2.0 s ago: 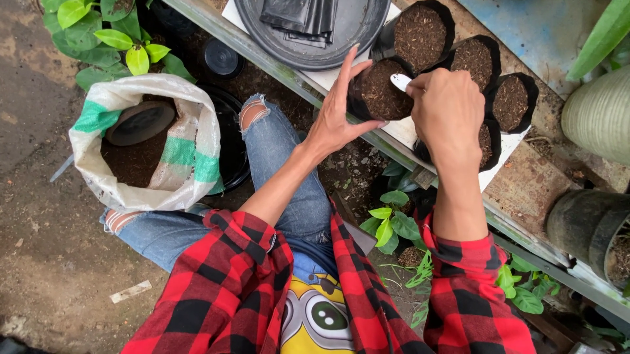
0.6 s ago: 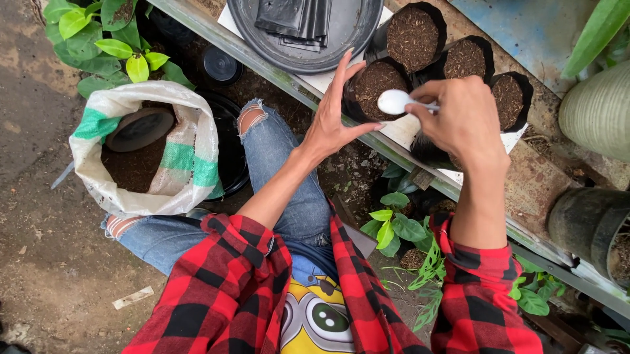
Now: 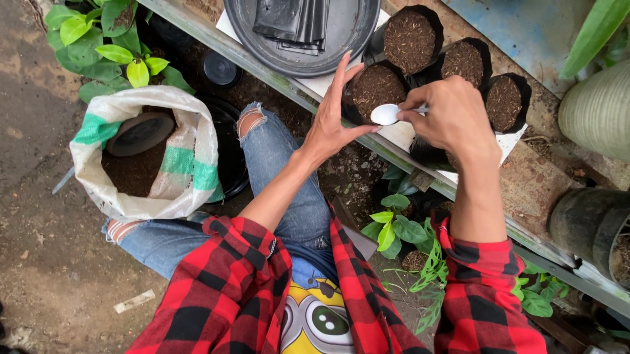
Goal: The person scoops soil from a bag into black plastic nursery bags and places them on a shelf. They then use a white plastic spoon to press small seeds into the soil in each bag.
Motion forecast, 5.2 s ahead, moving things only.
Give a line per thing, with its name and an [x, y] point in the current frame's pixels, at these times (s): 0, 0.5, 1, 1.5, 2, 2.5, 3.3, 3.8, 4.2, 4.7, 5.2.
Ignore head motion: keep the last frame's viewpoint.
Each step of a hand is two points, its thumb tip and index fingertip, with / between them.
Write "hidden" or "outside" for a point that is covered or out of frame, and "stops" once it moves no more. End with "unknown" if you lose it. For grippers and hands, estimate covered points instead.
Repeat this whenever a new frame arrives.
white plastic spoon: [391, 114] [376, 111] [372, 108] [379, 92] [405, 82] [384, 84] [381, 86] [382, 76] [369, 85] [360, 87] [362, 91]
left hand: [383, 128]/[344, 56] [383, 128]/[343, 53] [379, 128]/[337, 52] [378, 129]/[337, 54] [375, 124]/[332, 54] [374, 130]/[329, 60] [378, 133]/[332, 66] [379, 137]/[332, 69] [376, 139]/[328, 70] [374, 127]/[331, 61] [377, 126]/[333, 59]
right hand: [398, 113]/[402, 110] [386, 111]/[389, 107] [379, 109]/[385, 108] [388, 94]/[391, 89] [414, 86]/[417, 81] [394, 93]/[395, 90] [389, 95]/[390, 93] [391, 86]/[390, 83] [378, 97]/[380, 92] [380, 97]/[386, 114] [367, 95]/[373, 95]

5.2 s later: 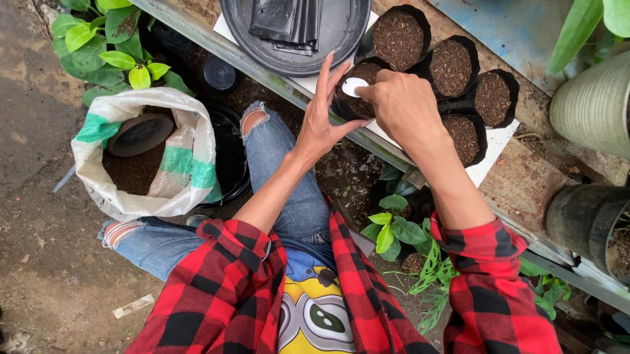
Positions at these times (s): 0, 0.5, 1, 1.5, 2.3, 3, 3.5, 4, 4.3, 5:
white plastic spoon: [355, 88] [356, 94] [410, 81] [388, 97] [399, 91] [387, 95] [388, 102] [383, 106] [394, 94] [528, 129]
soil-filled black nursery bag: [358, 88] [360, 85] [366, 89] [364, 88] [365, 91] [364, 91] [366, 89] [367, 90] [367, 91] [390, 104]
left hand: [370, 121]/[326, 55] [369, 120]/[327, 54] [374, 119]/[331, 53] [377, 120]/[335, 55] [377, 120]/[334, 57] [380, 122]/[335, 57] [384, 120]/[333, 60] [388, 119]/[335, 59] [384, 119]/[337, 58] [392, 135]/[355, 70]
right hand: [359, 91]/[366, 92] [355, 99]/[385, 109] [420, 89]/[415, 83] [396, 115]/[392, 104] [411, 104]/[408, 94] [398, 113]/[398, 116] [399, 117]/[397, 107] [393, 120]/[388, 110] [408, 108]/[402, 95] [519, 146]/[525, 134]

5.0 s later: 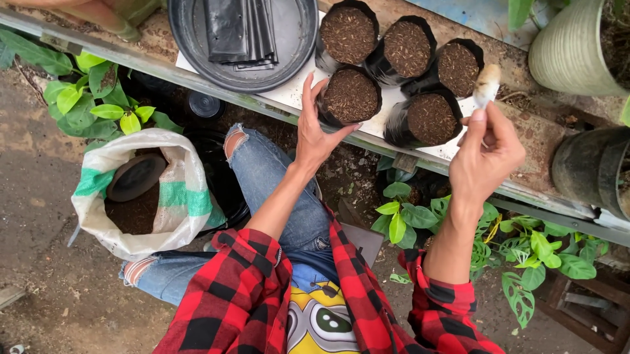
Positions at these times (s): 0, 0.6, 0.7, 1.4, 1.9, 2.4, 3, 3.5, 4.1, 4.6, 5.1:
white plastic spoon: [485, 91] [498, 113] [494, 114] [479, 118] [296, 110] [286, 68] hidden hidden hidden [275, 109] [275, 109]
soil-filled black nursery bag: [349, 97] [376, 103] [375, 103] [362, 106] stops
empty black nursery bag: [227, 29] [227, 29] [227, 29] [227, 29] [227, 29] [227, 29] [227, 29] [227, 29] [227, 29] outside [144, 53]
left hand: [361, 126]/[309, 73] [382, 132]/[334, 80] [383, 131]/[334, 80] [363, 156]/[308, 100] [140, 258]/[66, 275] [161, 329]/[146, 351] [163, 308]/[143, 326] [124, 306]/[93, 328] [102, 279]/[68, 289] [125, 287]/[89, 303] [102, 245]/[67, 244]
right hand: [481, 111]/[484, 98] [492, 132]/[495, 118] [487, 133]/[490, 121] [471, 140]/[480, 125] [316, 118]/[311, 110] [308, 77]/[306, 66] [240, 67]/[233, 54] [243, 60]/[230, 39] [230, 30]/[229, 8] outside [176, 98]/[170, 95]

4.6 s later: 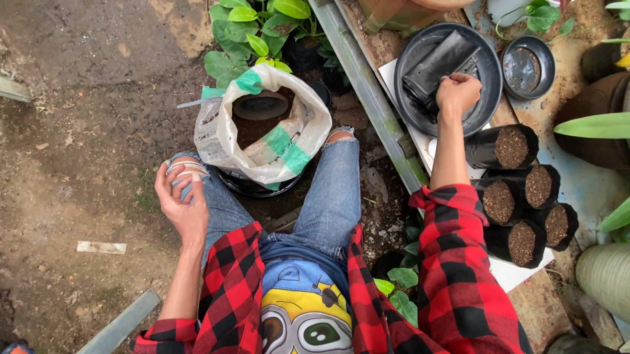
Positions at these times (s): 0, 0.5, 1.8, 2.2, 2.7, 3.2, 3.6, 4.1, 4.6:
empty black nursery bag: [439, 65] [421, 60] [271, 139] [267, 134] [291, 140] [273, 143] [272, 141] [280, 140] [289, 141]
left hand: [196, 178]/[163, 166] [255, 138]/[225, 115] [263, 145]/[252, 105] [263, 153]/[242, 117] [269, 170]/[264, 153] [270, 172]/[265, 156] [268, 168]/[264, 149] [265, 167]/[261, 151] [273, 180]/[266, 162]
right hand: [447, 79]/[452, 78] [399, 96]/[399, 92] [288, 162]/[278, 152] [285, 156]/[274, 155] [284, 144]/[282, 129] [283, 150]/[277, 139] [282, 153]/[271, 147] [286, 161]/[289, 146] [285, 144]/[291, 139]

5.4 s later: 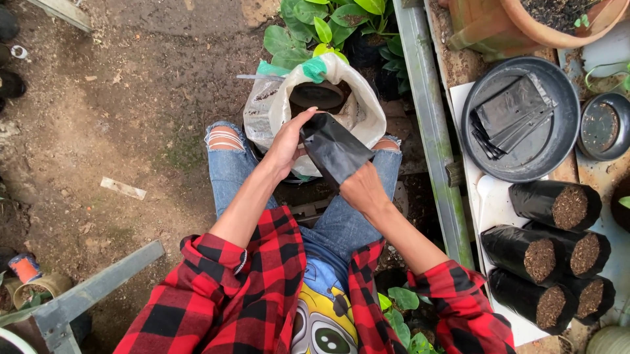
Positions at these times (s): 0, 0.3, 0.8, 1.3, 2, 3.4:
empty black nursery bag: [334, 148] [315, 151] [291, 132] [268, 126] [263, 121] [238, 95]
left hand: [315, 109]/[326, 113] [296, 119]/[309, 127] [260, 104]/[279, 110] [239, 92]/[261, 93] [232, 90]/[253, 96] [207, 100]/[242, 103]
right hand: [339, 168]/[341, 169] [329, 177]/[330, 180] [338, 172]/[316, 136] [320, 180]/[313, 180] [325, 103]/[340, 87] [327, 99]/[333, 98]

